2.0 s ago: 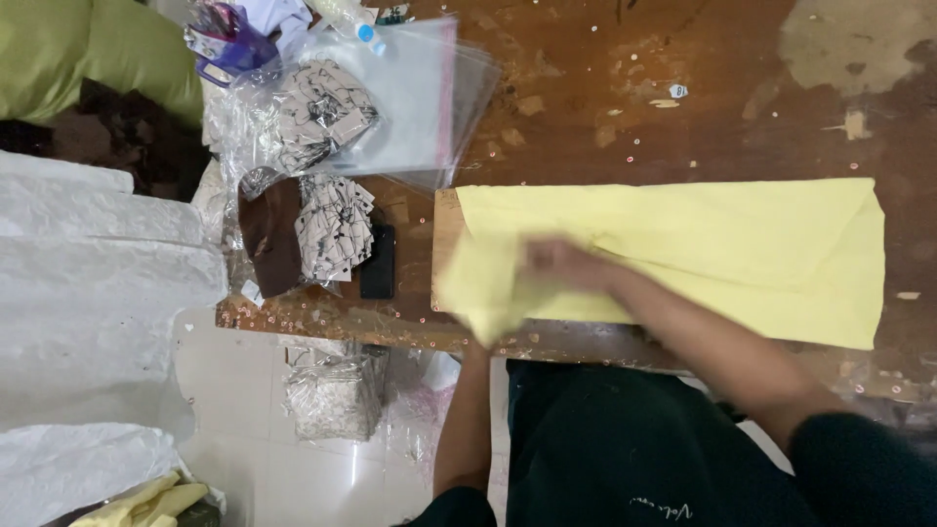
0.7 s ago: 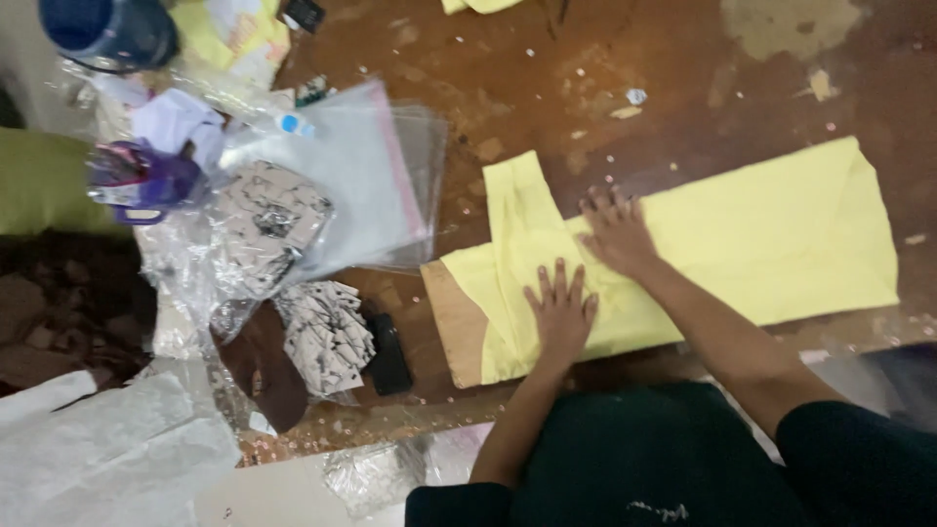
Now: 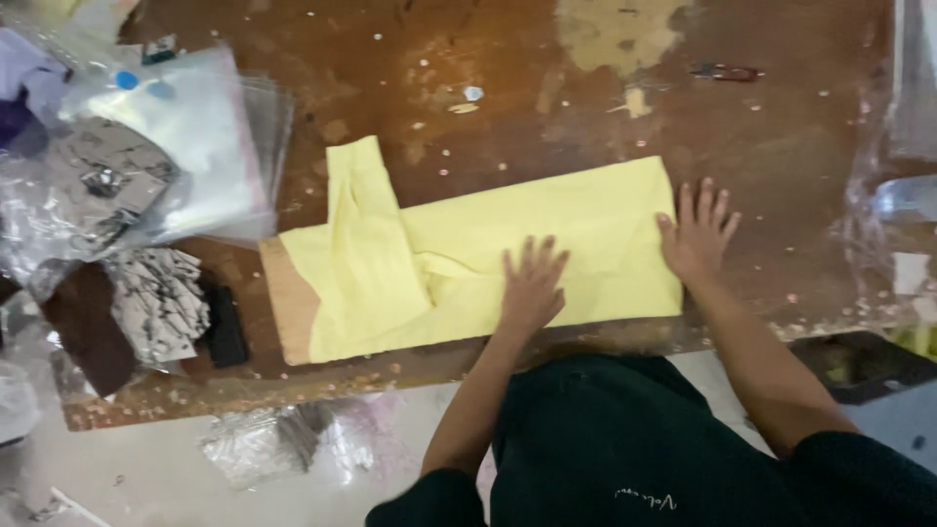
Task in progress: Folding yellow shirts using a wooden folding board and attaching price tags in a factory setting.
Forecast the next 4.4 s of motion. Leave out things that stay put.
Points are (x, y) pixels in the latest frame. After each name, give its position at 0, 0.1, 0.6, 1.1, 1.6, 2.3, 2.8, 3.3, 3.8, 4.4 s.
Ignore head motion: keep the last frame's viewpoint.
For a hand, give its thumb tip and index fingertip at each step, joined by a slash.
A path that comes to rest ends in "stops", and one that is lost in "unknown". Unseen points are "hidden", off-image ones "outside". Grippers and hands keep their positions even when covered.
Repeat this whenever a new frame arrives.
yellow collared shirt: (483, 266) (489, 258) (492, 264) (500, 256) (505, 257) (498, 262) stops
left hand: (557, 286)/(563, 248) (587, 277)/(602, 246) (614, 291)/(619, 253) (652, 232)/(649, 200) (656, 241)/(652, 208) (649, 305)/(632, 263) (651, 308)/(634, 265) stops
right hand: (663, 211)/(690, 185) (670, 213)/(693, 186) (680, 202)/(690, 179) (674, 200)/(676, 200) (778, 183)/(771, 180) (586, 236)/(587, 194) (637, 219)/(660, 177) (599, 231)/(613, 185) (673, 215)/(681, 167) (665, 217)/(664, 192)

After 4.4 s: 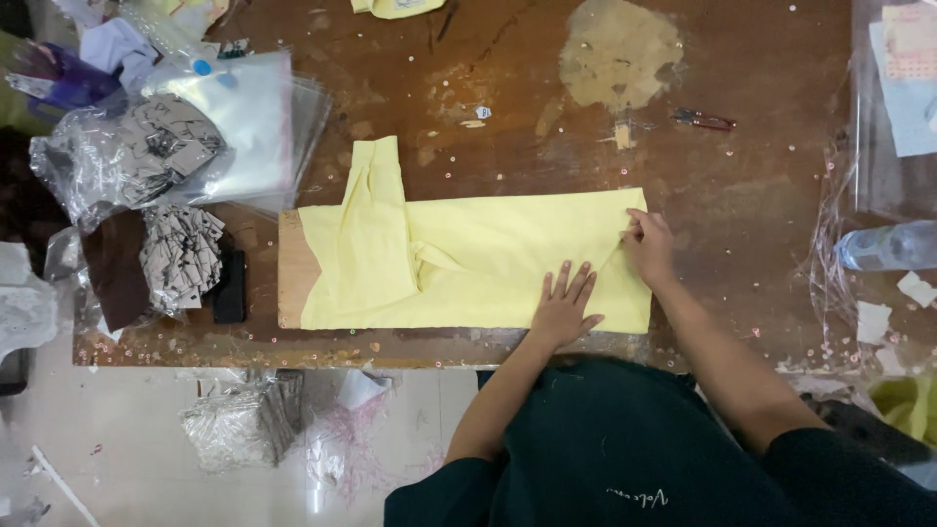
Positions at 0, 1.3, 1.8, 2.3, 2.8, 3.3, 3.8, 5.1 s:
yellow collared shirt: (476, 261) (464, 261) (423, 261) (428, 260) (429, 261) (433, 261) (399, 257) (340, 261)
wooden folding board: (297, 271) (297, 271) (297, 271) (297, 271) (297, 271) (297, 271) (297, 271) (279, 264)
left hand: (604, 318)/(595, 277) (604, 319)/(613, 290) (509, 323)/(505, 318) (574, 291)/(552, 254) (567, 296)/(548, 266) (556, 295)/(545, 260) (476, 266)/(498, 256) (293, 319)/(299, 327)
right hand: (629, 235)/(629, 212) (601, 194)/(605, 196) (520, 201)/(523, 201) (518, 218)/(512, 213) (495, 271)/(476, 251) (575, 272)/(549, 258) (485, 246)/(488, 243) (323, 216)/(336, 198)

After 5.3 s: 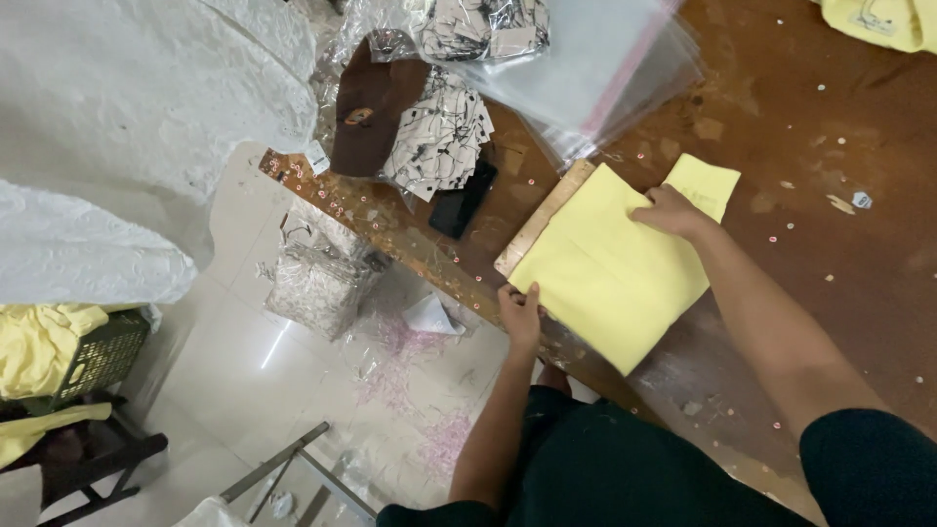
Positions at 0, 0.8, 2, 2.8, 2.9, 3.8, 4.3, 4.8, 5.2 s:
yellow collared shirt: (612, 268) (681, 288) (683, 284) (687, 293) (689, 294) (678, 296) (692, 284) stops
wooden folding board: (545, 218) (691, 373) (688, 373) (677, 373) (673, 378) (862, 462) (860, 450) stops
left hand: (533, 286)/(519, 288) (618, 371)/(619, 356) (625, 346)/(610, 332) (696, 275)/(719, 248) (695, 276)/(732, 254) (767, 272)/(757, 262) (761, 253)/(766, 240) (734, 276)/(748, 246) (691, 334)/(677, 300)
right hand: (629, 225)/(639, 213) (756, 319)/(746, 293) (762, 319)/(773, 310) (722, 390)/(714, 388) (704, 385)/(697, 385) (801, 379)/(814, 377) (748, 307)/(755, 298) (758, 312)/(773, 302) (755, 308)/(761, 308)

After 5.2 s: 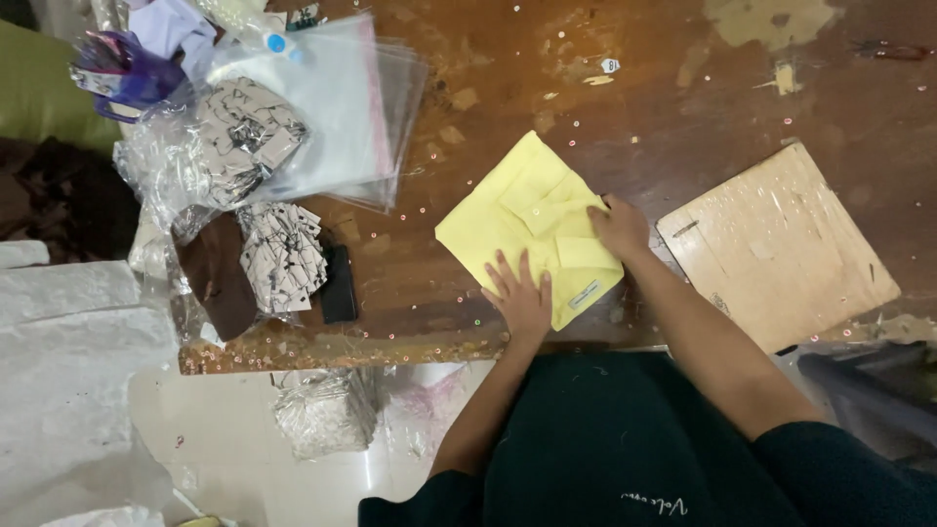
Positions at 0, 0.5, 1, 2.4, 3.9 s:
yellow collared shirt: (530, 227) (595, 245) (627, 310) (520, 237) (495, 233)
left hand: (548, 271)/(525, 250) (589, 297)/(598, 267) (596, 349)/(619, 327) (496, 286)/(484, 261) (296, 277)/(271, 260)
right hand: (588, 211)/(600, 204) (655, 284)/(660, 290) (646, 370)/(645, 378) (537, 295)/(541, 263) (506, 282)/(514, 249)

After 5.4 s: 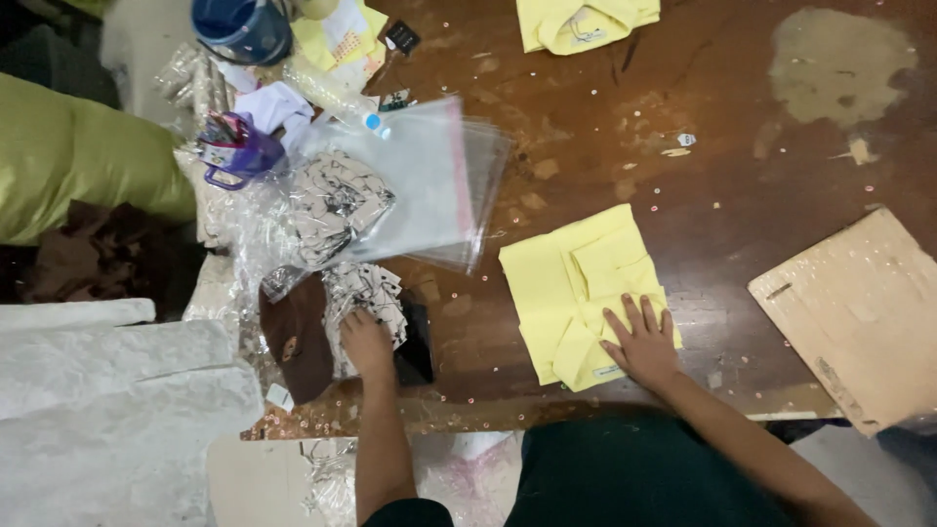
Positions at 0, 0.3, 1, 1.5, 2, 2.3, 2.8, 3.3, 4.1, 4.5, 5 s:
white price tag with string: hidden hidden (358, 326) (409, 322) (530, 381) (541, 402) (494, 352) (577, 425) (559, 353) (581, 341) (571, 333)
left hand: (373, 327)/(359, 316) (358, 323)/(358, 323) (330, 329)/(328, 328) (380, 321)/(377, 315) (518, 349)/(521, 343) (534, 368)/(539, 361) (481, 362)/(476, 343) (593, 385)/(599, 379) (536, 346)/(535, 330) (584, 346)/(575, 338) (577, 339)/(551, 330)
right hand: (603, 346)/(606, 314) (604, 345)/(606, 312) (601, 346)/(604, 313) (600, 347)/(603, 313) (559, 353)/(546, 332) (539, 371)/(533, 364) (574, 321)/(566, 320) (579, 304)/(582, 305) (571, 381)/(563, 375) (612, 310)/(611, 315) (601, 326)/(598, 332)

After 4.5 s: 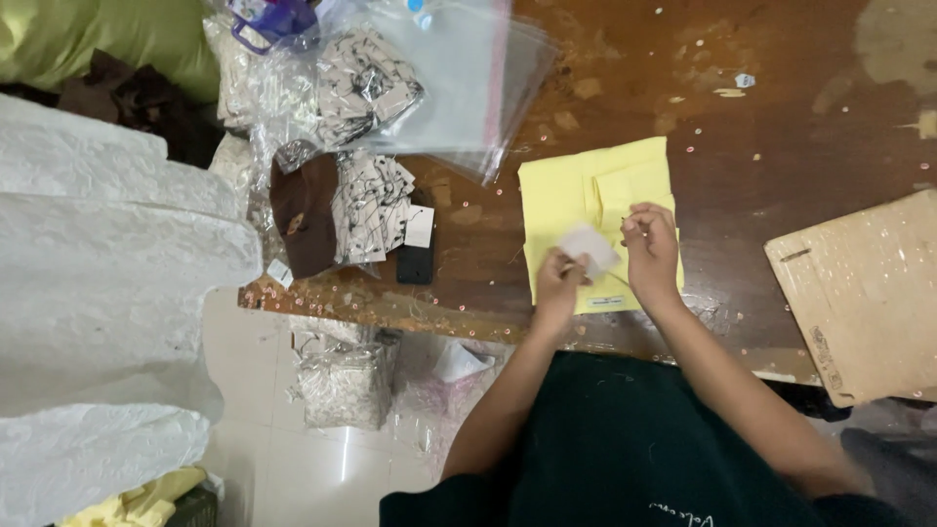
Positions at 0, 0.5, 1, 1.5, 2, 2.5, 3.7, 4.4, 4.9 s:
white price tag with string: (587, 250) (578, 240) (613, 264) (661, 340) (663, 329) (664, 319) (640, 324) (627, 323) (620, 333)
left hand: (588, 257)/(581, 250) (583, 247)/(559, 236) (604, 271)/(614, 270) (643, 349)/(652, 338) (603, 306)/(604, 294) (611, 301)/(619, 288) (581, 255)/(582, 244) (584, 274)/(589, 258) (614, 306)/(620, 280)
right hand: (626, 221)/(624, 227) (611, 235)/(606, 241) (620, 245)/(612, 249) (723, 245)/(718, 251) (668, 296)/(660, 294) (605, 306)/(601, 310) (636, 321)/(627, 311) (632, 333)/(629, 329) (620, 304)/(617, 302)

